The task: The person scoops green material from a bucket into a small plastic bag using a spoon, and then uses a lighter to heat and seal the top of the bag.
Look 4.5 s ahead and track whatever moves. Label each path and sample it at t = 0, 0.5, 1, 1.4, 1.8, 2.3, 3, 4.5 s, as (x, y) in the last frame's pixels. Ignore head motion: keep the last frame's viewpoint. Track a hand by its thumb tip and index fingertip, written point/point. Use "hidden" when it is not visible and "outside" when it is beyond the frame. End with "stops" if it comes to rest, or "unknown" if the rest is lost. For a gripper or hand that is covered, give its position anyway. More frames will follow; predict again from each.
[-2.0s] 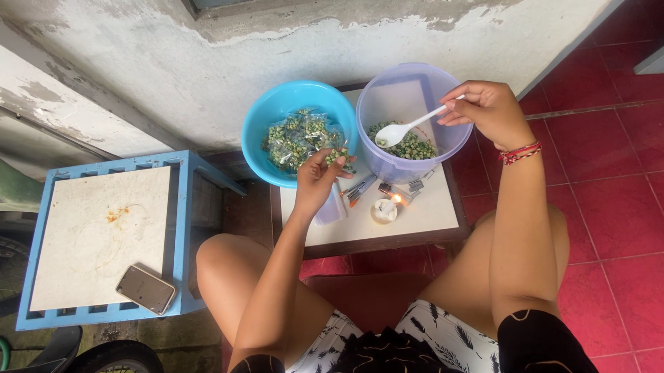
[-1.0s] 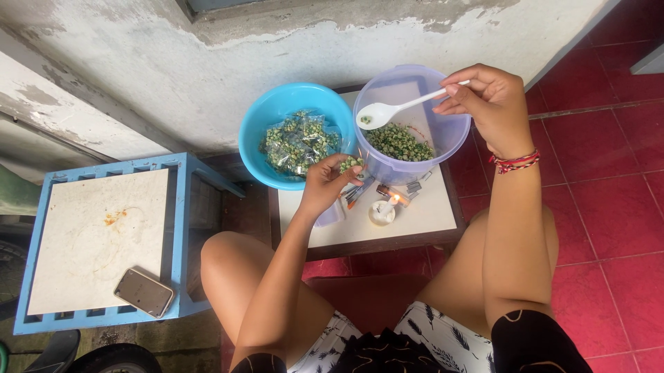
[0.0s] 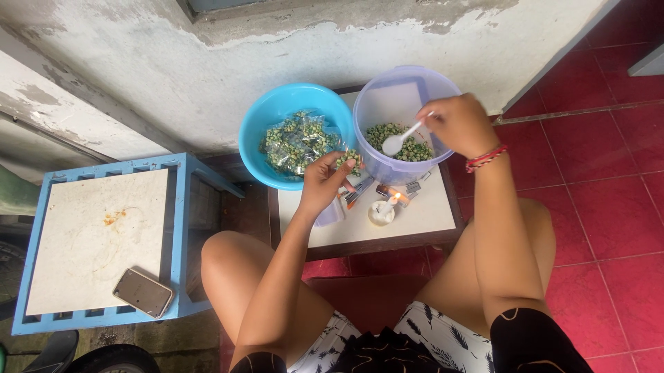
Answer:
white plastic spoon: (408, 133) (399, 143) (408, 129) (421, 122) (427, 125) (426, 120) (411, 103) (396, 148)
small clear plastic bag of green peas: (349, 162) (345, 158) (345, 158) (345, 158) (348, 159) (347, 160) (349, 160) (335, 157)
left hand: (352, 163)/(351, 155) (350, 160)/(346, 152) (347, 158)/(346, 151) (349, 160)/(349, 153) (351, 160)/(350, 154) (351, 160)/(351, 154) (357, 167)/(353, 157) (331, 156)/(339, 151)
right hand: (434, 115)/(422, 121) (421, 130)/(407, 134) (436, 114)/(426, 109) (452, 107)/(443, 104) (458, 109)/(450, 106) (459, 105)/(452, 101) (449, 89)/(443, 84) (404, 140)/(400, 145)

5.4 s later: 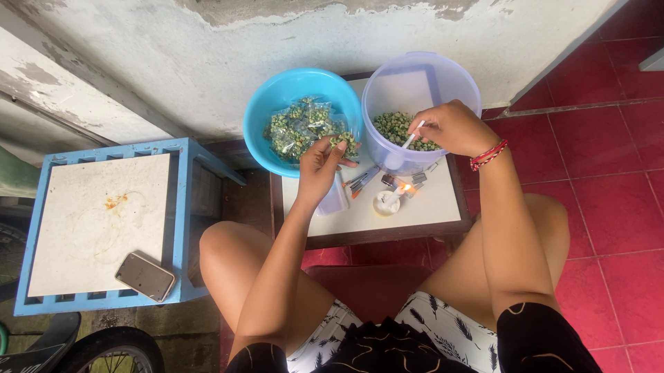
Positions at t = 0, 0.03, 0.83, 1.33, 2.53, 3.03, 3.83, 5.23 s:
white plastic spoon: (406, 144) (406, 144) (413, 129) (414, 119) (427, 94) (412, 95) (416, 122) hidden
small clear plastic bag of green peas: (344, 144) (345, 144) (346, 145) (347, 145) (350, 146) (356, 149) (351, 146) (360, 162)
left hand: (342, 144)/(348, 141) (342, 143)/(348, 141) (344, 144)/(350, 144) (344, 145)/(351, 143) (356, 151)/(355, 145) (365, 155)/(363, 156) (350, 150)/(353, 154) (364, 162)/(367, 155)
right hand: (424, 131)/(412, 136) (425, 131)/(413, 137) (438, 116)/(422, 117) (440, 105)/(429, 103) (460, 80)/(454, 81) (447, 81)/(439, 81) (436, 110)/(425, 109) (373, 152)/(367, 140)

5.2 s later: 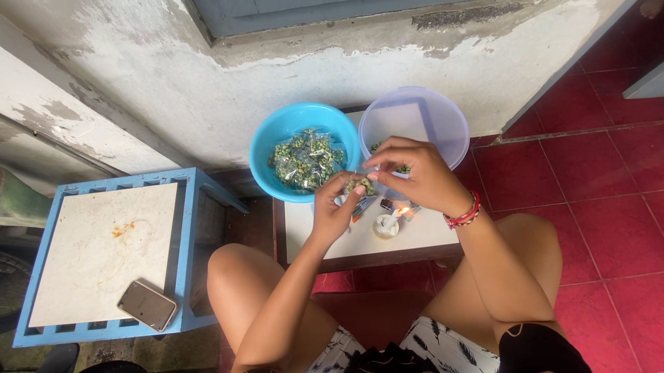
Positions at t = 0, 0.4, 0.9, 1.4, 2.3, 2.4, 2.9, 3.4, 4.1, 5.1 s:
small clear plastic bag of green peas: (359, 185) (353, 206) (369, 260) (385, 263) (383, 267) (383, 268) (385, 270) (385, 264) (385, 268) (386, 258)
left hand: (363, 185)/(365, 179) (363, 204)/(363, 200) (372, 252)/(370, 249) (382, 255)/(382, 253) (375, 252)/(378, 244) (376, 251)/(379, 243) (370, 260)/(383, 253) (377, 253)/(380, 246) (380, 256)/(382, 254) (381, 246)/(381, 245)
right hand: (370, 175)/(365, 164) (363, 200)/(360, 199) (376, 253)/(373, 251) (389, 255)/(387, 251) (391, 251)/(388, 245) (391, 251)/(388, 245) (397, 253)/(389, 248) (391, 251)/(387, 241) (387, 252)/(384, 248) (397, 243)/(397, 242)

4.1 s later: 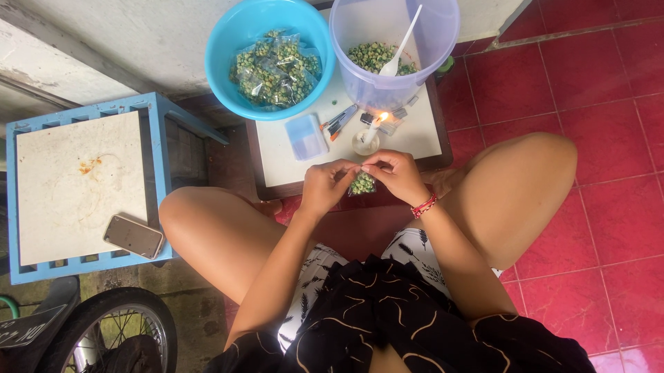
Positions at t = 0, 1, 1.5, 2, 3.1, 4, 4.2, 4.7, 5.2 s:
small clear plastic bag of green peas: (362, 182) (363, 172) (360, 159) (360, 153) (361, 145) (368, 146) (371, 146) (377, 146) (379, 148)
left hand: (357, 170)/(359, 168) (358, 160)/(358, 159) (355, 146)/(354, 148) (351, 139)/(351, 145) (352, 127)/(351, 138) (359, 130)/(358, 137) (362, 130)/(361, 137) (370, 130)/(369, 137) (370, 132)/(369, 138)
right hand: (365, 167)/(362, 163) (374, 157)/(375, 155) (374, 150)/(372, 154) (373, 143)/(371, 147) (375, 135)/(373, 138) (384, 135)/(381, 139) (386, 135)/(384, 140) (392, 136)/(390, 141) (394, 137)/(391, 141)

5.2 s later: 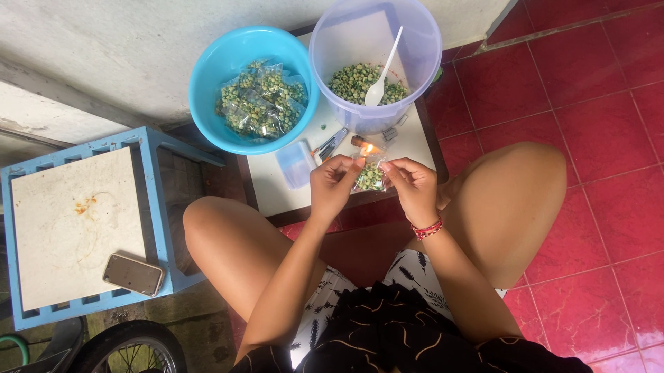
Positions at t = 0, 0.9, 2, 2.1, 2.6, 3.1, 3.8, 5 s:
small clear plastic bag of green peas: (370, 176) (354, 176) (377, 175) (378, 175) (373, 175) (357, 175) (362, 173) (386, 180)
left hand: (360, 161)/(359, 167) (344, 163)/(344, 171) (369, 162)/(369, 166) (370, 162)/(370, 166) (364, 163)/(364, 166) (345, 163)/(346, 168) (352, 161)/(353, 167) (379, 177)/(374, 172)
right hand: (385, 164)/(383, 167) (369, 163)/(367, 168) (393, 164)/(391, 168) (395, 164)/(392, 168) (387, 162)/(386, 166) (370, 163)/(368, 166) (378, 160)/(374, 164) (398, 166)/(395, 161)

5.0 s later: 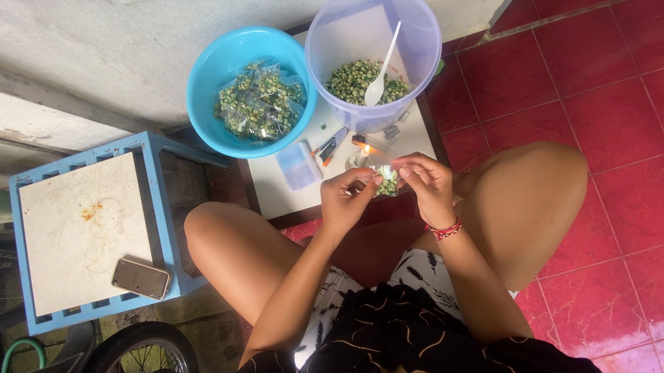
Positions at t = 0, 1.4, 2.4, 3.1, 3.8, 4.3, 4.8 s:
small clear plastic bag of green peas: (387, 181) (386, 204) (351, 209) (351, 209) (244, 121) hidden hidden
left hand: (379, 179)/(375, 174) (383, 201)/(380, 197) (339, 186)/(338, 204) (356, 191)/(349, 200) (259, 114)/(246, 113) (266, 128)/(268, 133) (318, 192)/(310, 166)
right hand: (398, 167)/(395, 162) (379, 190)/(379, 187) (349, 208)/(356, 225) (356, 202)/(359, 218) (341, 220)/(349, 233) (335, 232)/(344, 232) (340, 241)/(344, 235)

